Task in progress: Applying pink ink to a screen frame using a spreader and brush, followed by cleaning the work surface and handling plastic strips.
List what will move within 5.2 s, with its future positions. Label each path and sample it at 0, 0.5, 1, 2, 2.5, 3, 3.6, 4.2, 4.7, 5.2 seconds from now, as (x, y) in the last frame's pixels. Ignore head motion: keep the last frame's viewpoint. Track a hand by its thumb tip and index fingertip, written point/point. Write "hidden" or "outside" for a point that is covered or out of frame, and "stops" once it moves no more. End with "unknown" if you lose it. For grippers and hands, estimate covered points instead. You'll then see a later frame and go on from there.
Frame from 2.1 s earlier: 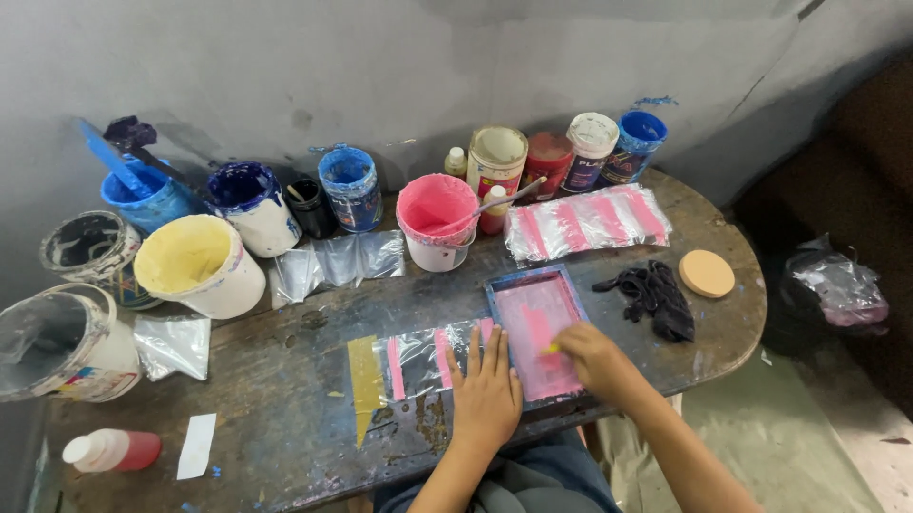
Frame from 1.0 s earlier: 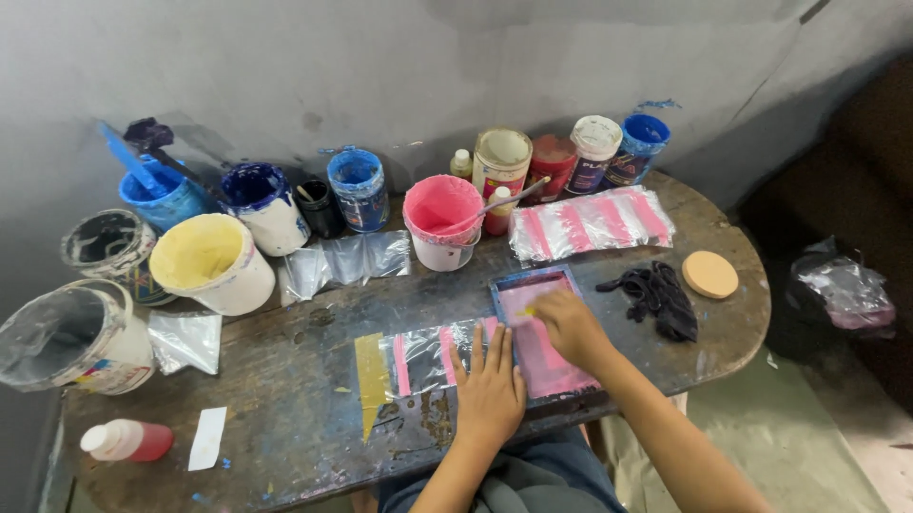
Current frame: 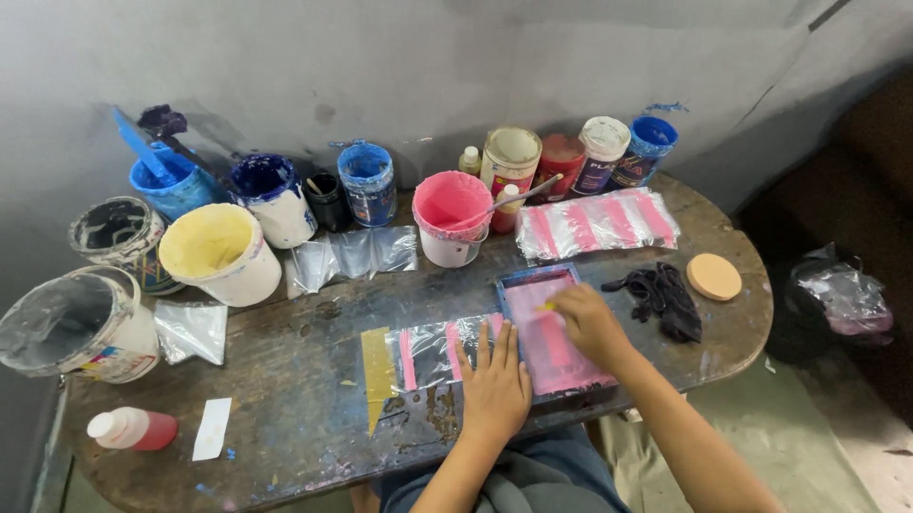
small yellow spreader: (548, 306) (548, 340) (557, 314) (571, 307) (566, 317) (556, 365) (549, 345) (531, 286) (565, 378) (515, 282)
right hand: (569, 312)/(545, 307) (551, 344)/(552, 341) (575, 316)/(558, 314) (588, 310)/(573, 305) (579, 320)/(569, 320) (576, 373)/(560, 371) (562, 343)/(545, 342) (552, 288)/(529, 282) (576, 377)/(563, 381) (524, 284)/(526, 290)

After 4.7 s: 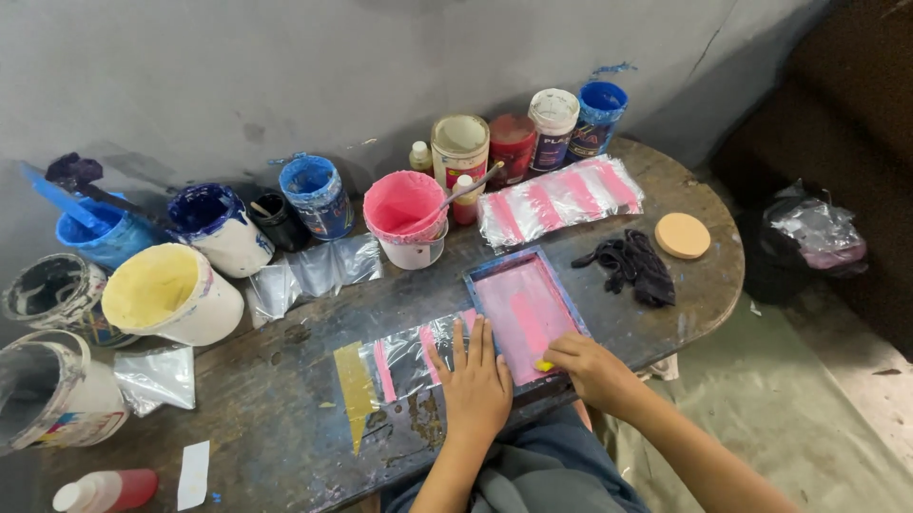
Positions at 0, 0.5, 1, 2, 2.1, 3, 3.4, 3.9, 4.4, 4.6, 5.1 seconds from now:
small yellow spreader: (545, 365) (484, 273) (524, 365) (548, 363) (556, 369) (563, 362) (531, 289) (504, 263) stops
left hand: (503, 358)/(487, 322) (501, 358)/(487, 322) (503, 357)/(487, 321) (502, 358)/(486, 322) (502, 358)/(488, 322) (502, 357)/(488, 321) (503, 358)/(488, 320) (506, 359)/(491, 323) (386, 390)/(380, 365) (349, 402)/(342, 379) (370, 396)/(362, 371)
right hand: (557, 361)/(545, 367) (495, 273)/(497, 279) (558, 362)/(530, 365) (558, 359)/(547, 360) (575, 360)/(555, 363) (583, 353)/(563, 356) (547, 286)/(527, 287) (511, 250)/(497, 235) (581, 363)/(580, 346) (561, 381)/(601, 329) (517, 403)/(565, 334)

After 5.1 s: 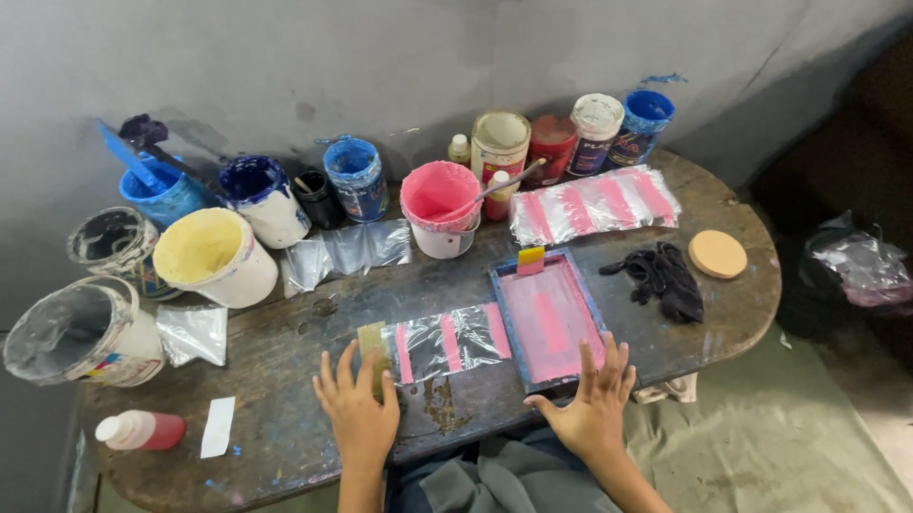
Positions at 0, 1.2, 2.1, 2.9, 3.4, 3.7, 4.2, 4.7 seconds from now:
small blue screen frame with pink mesh: (551, 319) (553, 316) (560, 313) (563, 314) (542, 326) (432, 358) (308, 384) (297, 378)
left hand: (385, 376)/(379, 352) (387, 378)/(390, 356) (419, 380)/(423, 354) (550, 390)/(535, 354) (515, 400)/(506, 371) (403, 463)/(391, 435) (262, 484)/(251, 455) (238, 491)/(230, 463)
right hand: (527, 403)/(583, 340) (537, 386)/(590, 341) (550, 380)/(608, 335) (630, 361)/(661, 333) (615, 378)/(646, 355) (511, 395)/(539, 358) (373, 423)/(387, 379) (403, 406)/(394, 386)

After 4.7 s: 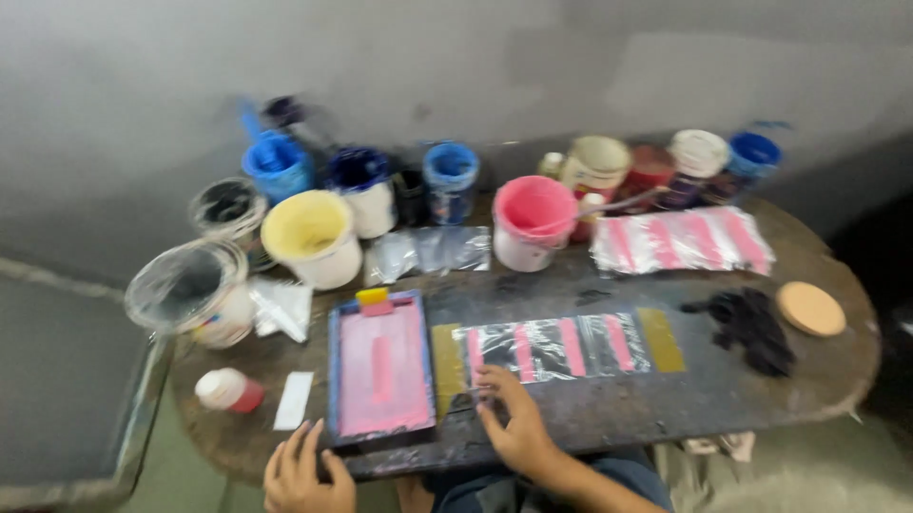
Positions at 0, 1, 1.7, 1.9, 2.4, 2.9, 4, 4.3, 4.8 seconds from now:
clear plastic strip with pink stripes: (548, 349) (550, 349) (677, 282) (692, 257) (692, 245) stops
black cloth rag: (749, 326) (749, 326) (749, 326) (749, 326) (749, 326) (725, 312) (595, 333) (543, 334) (600, 360)
left hand: (320, 453)/(318, 424) (453, 333)/(459, 330) (593, 282)/(599, 279) (612, 252)/(616, 246) (626, 230)/(631, 220) (618, 333)/(627, 324) (488, 376)/(496, 364) (474, 371)/(481, 352) (477, 369)/(486, 352)
right hand: (482, 404)/(478, 382) (635, 327)/(631, 329) (772, 264)/(783, 250) (777, 233)/(784, 217) (812, 253)/(822, 237) (746, 337)/(739, 334) (582, 350)/(573, 355) (519, 363)/(515, 366) (630, 409)/(623, 391)

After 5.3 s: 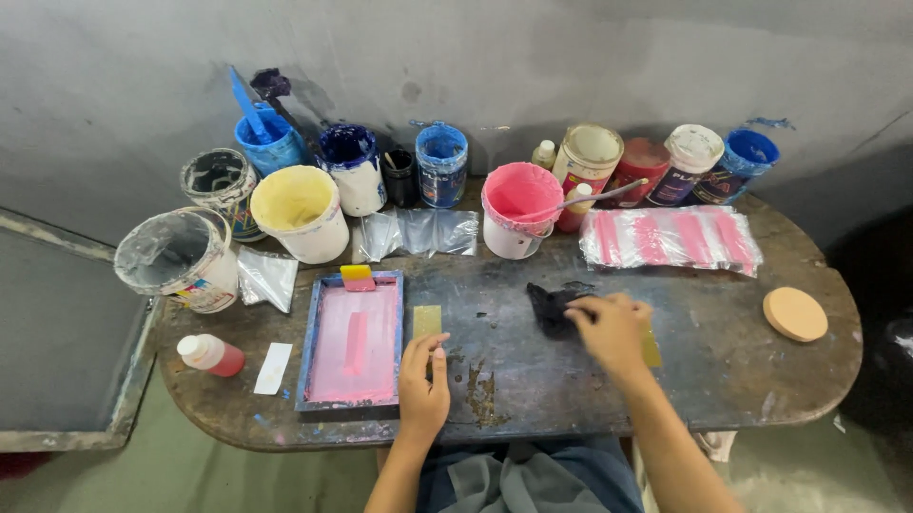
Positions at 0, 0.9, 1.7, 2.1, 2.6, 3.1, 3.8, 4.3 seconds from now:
black cloth rag: (561, 309) (506, 298) (556, 348) (460, 352) (678, 358) (477, 360) (660, 301) (530, 315)
right hand: (567, 308)/(565, 308) (515, 310)/(497, 296) (569, 371)/(548, 353) (448, 369)/(442, 361) (690, 378)/(680, 356) (462, 388)/(455, 381) (672, 317)/(663, 303) (531, 334)/(519, 320)

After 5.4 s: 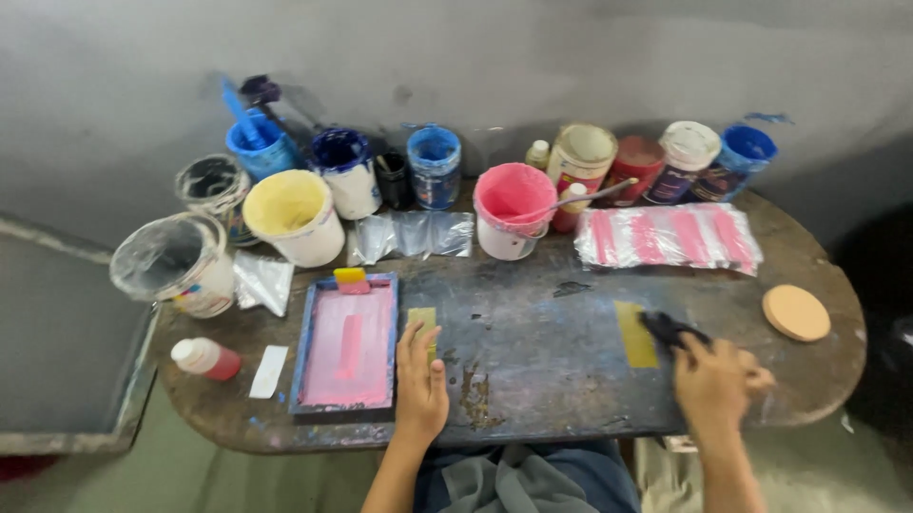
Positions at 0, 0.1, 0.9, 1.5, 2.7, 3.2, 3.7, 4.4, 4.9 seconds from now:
black cloth rag: (673, 333) (685, 331) (421, 306) (600, 341) (703, 348) (489, 364) (452, 296) (699, 317) (723, 321)
left hand: (435, 363)/(439, 330) (435, 362)/(440, 329) (401, 384)/(416, 338) (408, 381)/(422, 338) (413, 374)/(427, 340) (420, 375)/(431, 334) (416, 371)/(428, 336) (442, 358)/(447, 342) (432, 326)/(439, 312)
right hand: (684, 353)/(686, 338) (694, 352)/(696, 340) (434, 318)/(421, 303) (614, 363)/(607, 346) (710, 367)/(710, 353) (496, 383)/(480, 363) (470, 304)/(459, 303) (714, 333)/(713, 318) (603, 300)/(600, 296)

